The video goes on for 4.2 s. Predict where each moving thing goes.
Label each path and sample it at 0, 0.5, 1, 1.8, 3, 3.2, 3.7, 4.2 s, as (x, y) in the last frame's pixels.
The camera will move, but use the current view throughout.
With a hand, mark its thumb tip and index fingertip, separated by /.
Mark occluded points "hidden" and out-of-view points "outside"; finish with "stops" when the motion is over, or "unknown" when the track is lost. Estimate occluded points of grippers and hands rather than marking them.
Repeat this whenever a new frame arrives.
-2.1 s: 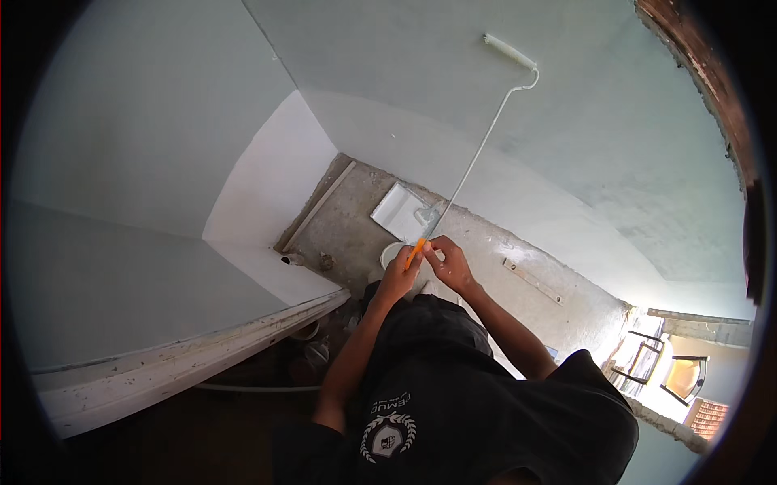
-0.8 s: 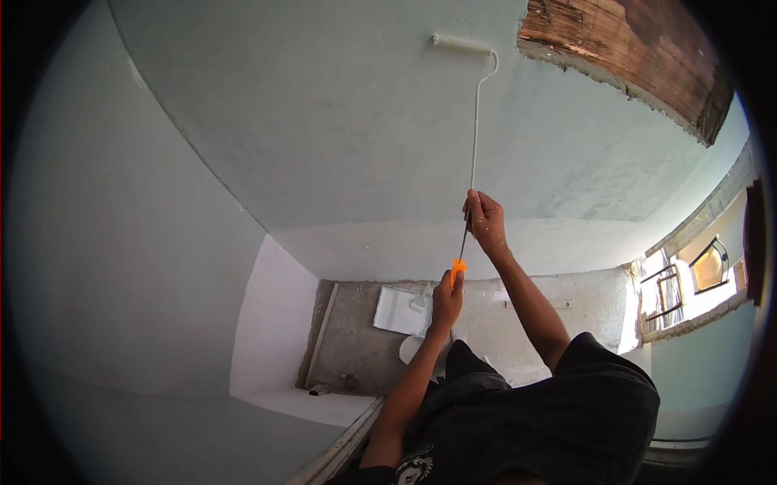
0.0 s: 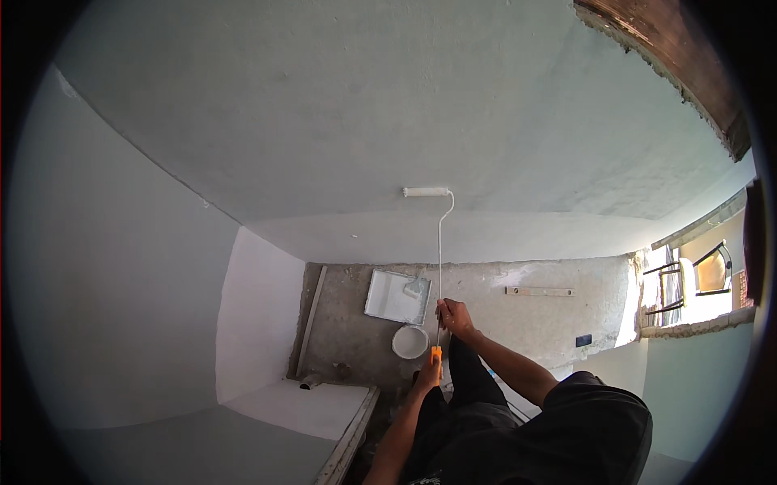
long paint roller with orange handle: (439, 267) (491, 186) (450, 270) (463, 246) (424, 314) (428, 305) (415, 303) (428, 299)
left hand: (436, 354)/(441, 356) (475, 300)/(477, 301) (440, 355)/(442, 355) (438, 332)/(437, 331) (439, 387)/(443, 387) (423, 407)/(426, 407) (432, 401)/(435, 401) (427, 407)/(431, 406)
right hand: (439, 301)/(439, 315) (484, 238)/(482, 256) (445, 303)/(444, 315) (449, 281)/(445, 295) (448, 331)/(455, 330) (444, 316)/(449, 313) (433, 309)/(439, 308) (449, 305)/(453, 302)

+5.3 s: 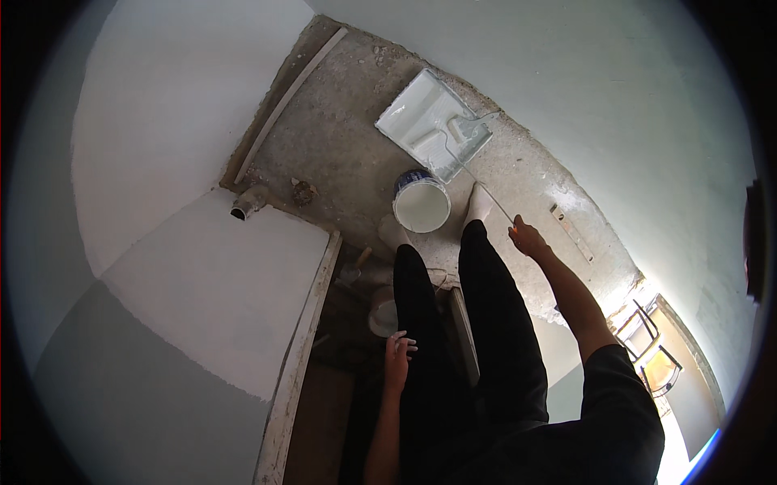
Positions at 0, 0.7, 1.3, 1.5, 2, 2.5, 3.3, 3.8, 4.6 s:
long paint roller with orange handle: (482, 187) (476, 194) (539, 275) (562, 332) (618, 331) (726, 350) hidden hidden hidden
left hand: (404, 339)/(408, 333) (389, 347)/(392, 338) (325, 321)/(331, 307) (356, 298)/(360, 280) (644, 366)/(622, 327) unknown
right hand: (508, 230)/(516, 224) (494, 236)/(502, 235) (546, 345)/(543, 338) (567, 381)/(554, 375) (577, 410)/(570, 399) (605, 414)/(601, 402) (686, 393)/(680, 384) (682, 397)/(676, 389) (669, 403)/(664, 395)

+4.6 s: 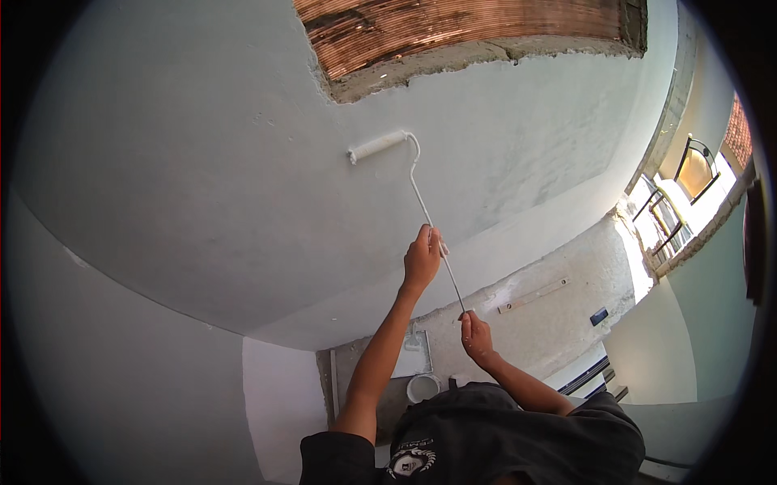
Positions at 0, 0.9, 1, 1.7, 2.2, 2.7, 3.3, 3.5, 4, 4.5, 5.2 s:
long paint roller with orange handle: (435, 233) (422, 214) (420, 209) (430, 254) (446, 312) (455, 309) (455, 291) (448, 295) (451, 289) (437, 293) (428, 306)
left hand: (436, 231)/(437, 240) (428, 218)/(429, 227) (424, 212)/(426, 221) (434, 254)/(433, 261) (448, 306)/(446, 311) (448, 289)/(453, 300) (441, 257)/(447, 267) (441, 271)/(445, 279) (437, 259)/(446, 269) (352, 371)/(356, 379) (332, 387)/(335, 392)
right hand: (467, 318)/(464, 322) (462, 307)/(460, 312) (460, 306)/(458, 310) (468, 327)/(465, 329) (473, 369)/(472, 373) (490, 384)/(492, 380) (492, 365)/(488, 366) (465, 342)/(465, 347) (482, 352)/(480, 354) (482, 353)/(474, 348) (449, 357)/(456, 352)

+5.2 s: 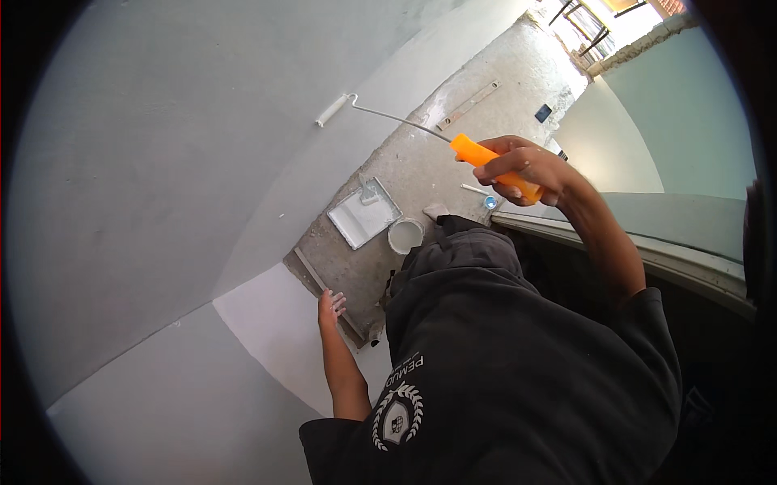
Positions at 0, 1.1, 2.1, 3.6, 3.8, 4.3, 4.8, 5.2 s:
long paint roller with orange handle: (415, 125) (465, 133) (494, 116) (420, 55) (353, 78) (283, 116) (330, 150) (239, 124)
left hand: (324, 287)/(330, 290) (308, 291)/(310, 294) (305, 295)/(307, 296) (331, 291)/(331, 292) (322, 276)/(323, 273) (295, 108)/(281, 117) (323, 138)/(323, 146) (234, 113)/(237, 124)
right hand: (482, 178)/(476, 172) (504, 205)/(493, 194) (554, 203)/(536, 188) (529, 229)/(500, 209) (479, 244)/(458, 223) (396, 226)/(400, 235) (411, 218)/(414, 216) (355, 199)/(358, 195)

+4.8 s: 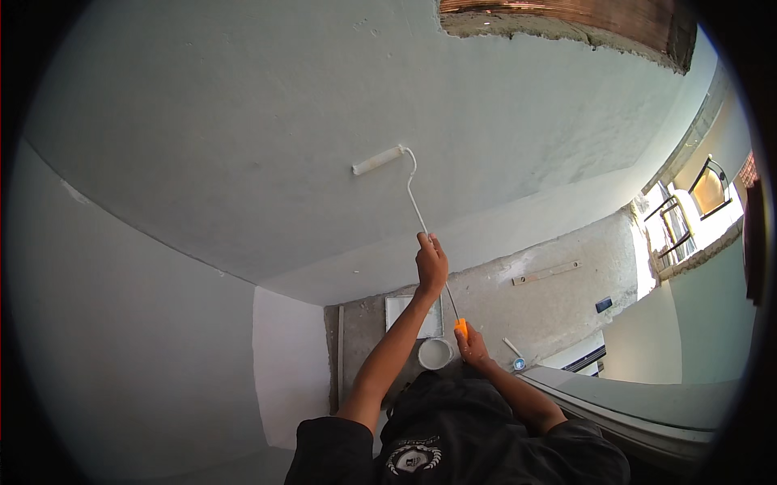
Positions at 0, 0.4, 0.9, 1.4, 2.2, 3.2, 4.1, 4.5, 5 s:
long paint roller with orange handle: (431, 246) (390, 185) (398, 242) (397, 206) (325, 125) (326, 112) (396, 244) (379, 207) (413, 292)
left hand: (434, 234)/(430, 240) (396, 177)/(393, 185) (400, 241)/(395, 244) (398, 211)/(394, 216) (330, 116)/(330, 129) (327, 115)/(325, 127) (395, 244)/(393, 250) (380, 206)/(378, 215) (417, 287)/(413, 291)
right hand: (455, 330)/(457, 330) (428, 289)/(430, 289) (408, 330)/(409, 333) (407, 303)/(410, 305) (369, 241)/(377, 242) (357, 253)/(362, 257) (414, 326)/(419, 325) (399, 291)/(404, 291) (432, 363)/(437, 368)

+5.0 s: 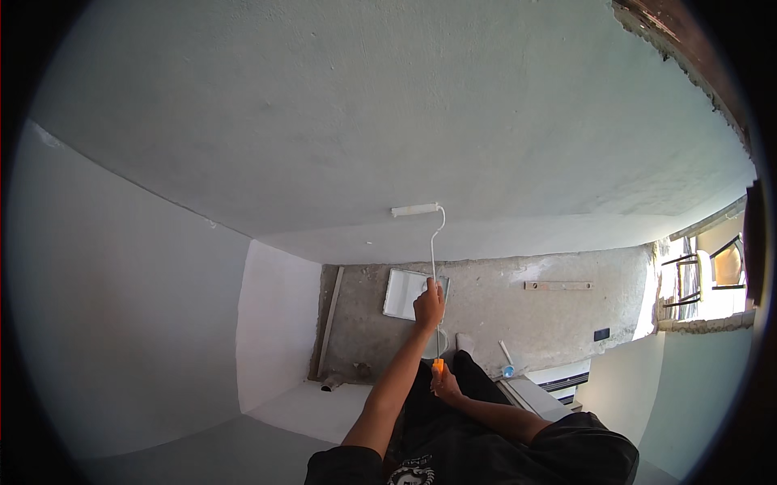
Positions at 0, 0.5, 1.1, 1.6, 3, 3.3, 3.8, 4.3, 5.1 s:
long paint roller with orange handle: (435, 285) (386, 316) (452, 315) (468, 322) (457, 331) (449, 318) (429, 296) stops
left hand: (442, 283)/(436, 285) (365, 293)/(371, 295) (357, 362)/(358, 369) (366, 346)/(366, 353) (383, 403)/(386, 407) (394, 402)/(398, 404) (401, 405)/(404, 406) (401, 400)/(405, 401) (406, 404)/(411, 405)
right hand: (434, 366)/(438, 370) (447, 363)/(454, 360) (471, 340)/(482, 346) (481, 335)/(487, 342) (484, 351)/(495, 353) (476, 331)/(483, 326) (458, 300)/(464, 296) stops

